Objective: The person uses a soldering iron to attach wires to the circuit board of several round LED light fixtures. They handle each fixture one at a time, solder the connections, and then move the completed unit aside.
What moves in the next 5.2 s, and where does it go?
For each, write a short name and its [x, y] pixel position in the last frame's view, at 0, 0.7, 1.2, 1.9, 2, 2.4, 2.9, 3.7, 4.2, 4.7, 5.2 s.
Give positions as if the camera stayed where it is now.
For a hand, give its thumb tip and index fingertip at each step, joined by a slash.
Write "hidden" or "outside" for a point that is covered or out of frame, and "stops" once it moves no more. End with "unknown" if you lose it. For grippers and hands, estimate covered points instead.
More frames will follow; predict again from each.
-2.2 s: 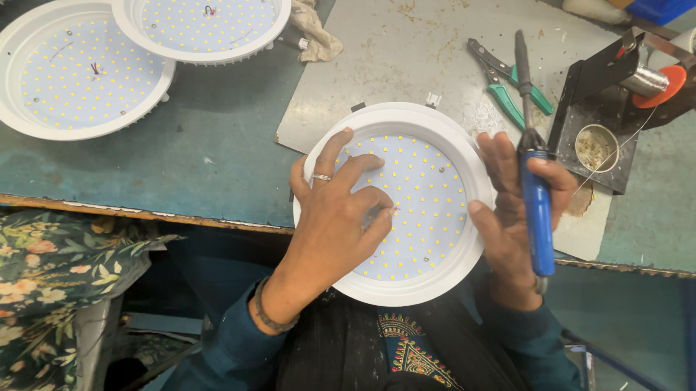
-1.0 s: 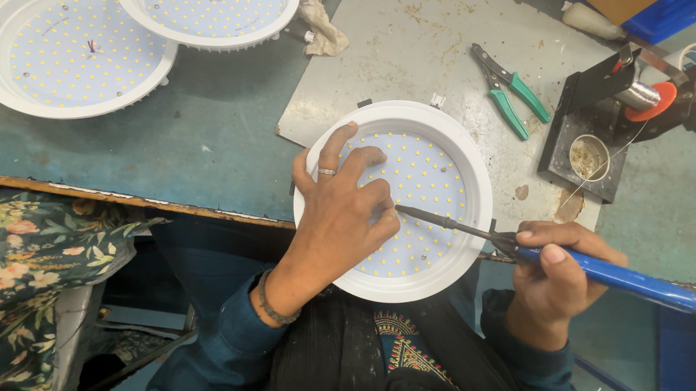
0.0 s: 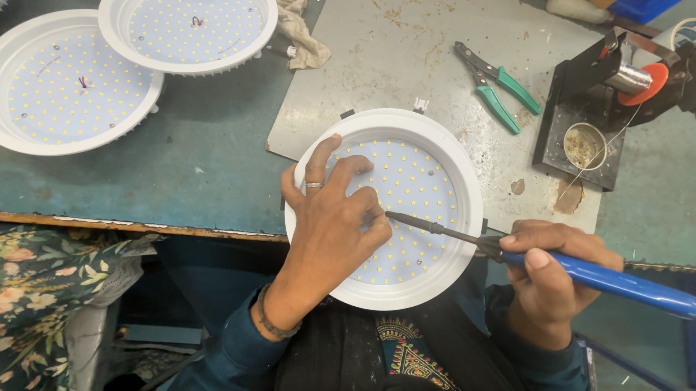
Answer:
blue-handled soldering iron: [542, 261] [539, 284] [549, 270] [543, 273] [556, 266] [547, 263] [540, 270] [536, 263] [550, 242] [541, 239] [554, 240]
right hand: [540, 261]/[519, 240] [520, 276]/[509, 258] [561, 273]/[540, 253] [549, 276]/[535, 252] [567, 274]/[549, 251] [554, 262]/[545, 245] [528, 266]/[516, 244] [528, 256]/[515, 234] [579, 234]/[604, 225] [553, 225]/[572, 227] [574, 226]/[583, 230]

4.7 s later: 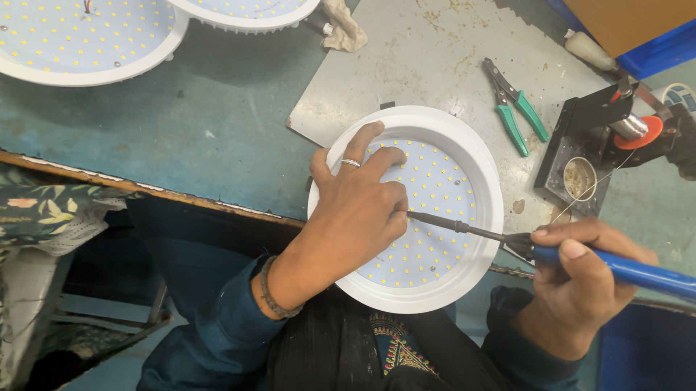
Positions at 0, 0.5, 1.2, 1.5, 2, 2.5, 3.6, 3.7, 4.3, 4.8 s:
blue-handled soldering iron: [555, 253] [565, 258] [620, 364] [620, 363] [553, 242] [544, 228] [551, 228] [553, 226] [548, 224] [572, 234]
round white LED light fixture: [406, 210] [404, 207] [414, 215] [405, 155] outside outside stops
round white LED light fixture: hidden hidden hidden [430, 275] [402, 210] [411, 205] stops
left hand: [398, 215]/[394, 216] [396, 212]/[390, 213] [392, 138]/[372, 126] [373, 83]/[362, 30] outside [393, 206]/[404, 199] [404, 199]/[411, 201] [403, 199]/[410, 205] [402, 219]/[409, 210] [403, 211]/[399, 208]
right hand: [567, 241]/[588, 245] [585, 245]/[598, 249] [515, 307]/[541, 276] [497, 289]/[521, 255] [448, 244]/[487, 230] [447, 251]/[484, 225] [451, 246]/[485, 221] [452, 247]/[484, 226] [453, 246]/[487, 223] [472, 250]/[519, 232]

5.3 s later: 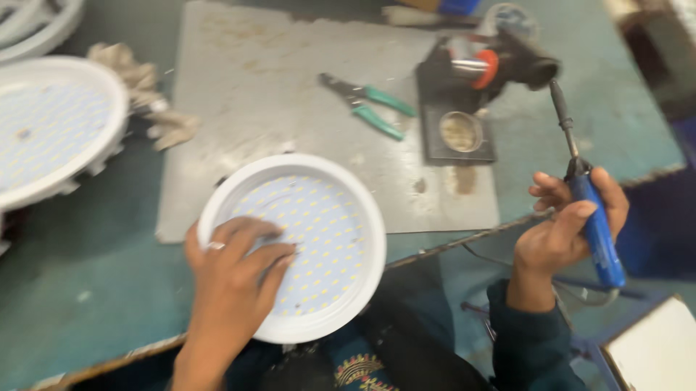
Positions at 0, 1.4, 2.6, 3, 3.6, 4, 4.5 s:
blue-handled soldering iron: [584, 190] [486, 152] stops
round white LED light fixture: [291, 248] [287, 245] [296, 202] [296, 213] [305, 239] stops
green-handled wire stripper: [363, 101] [374, 92] [383, 173] [365, 249] [370, 259] stops
left hand: [287, 262]/[290, 253] [271, 258]/[294, 245] [282, 202]/[285, 197] [288, 213]/[290, 206] [307, 243]/[302, 243] stops
right hand: [589, 206]/[598, 176] [386, 118]/[367, 77] [423, 204]/[382, 166] [419, 258]/[352, 215] [392, 280]/[391, 265] [396, 283]/[395, 268] [396, 282]/[396, 261]

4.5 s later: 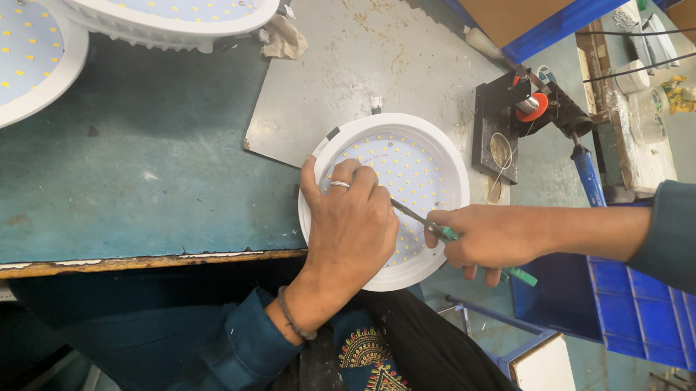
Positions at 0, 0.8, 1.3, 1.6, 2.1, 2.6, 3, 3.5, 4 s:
round white LED light fixture: [384, 202] [386, 204] [383, 202] [382, 203] [384, 205] [365, 220] [361, 232] stops
green-handled wire stripper: [448, 234] [449, 240] [446, 237] [492, 194] [448, 109] stops
left hand: [387, 208]/[376, 205] [388, 209]/[377, 208] [386, 210]/[382, 204] [385, 213]/[379, 210] [380, 217]/[380, 206] [356, 240]/[369, 229] [364, 247]/[363, 237] [366, 243]/[363, 240] [358, 247]/[351, 246]
right hand: [446, 258]/[431, 245] [445, 260]/[433, 248] [440, 261]/[417, 238] [480, 226]/[464, 180] [439, 135]/[446, 85] [411, 219]/[415, 178] [402, 233]/[406, 201] [399, 238]/[401, 208] [403, 234]/[406, 206]

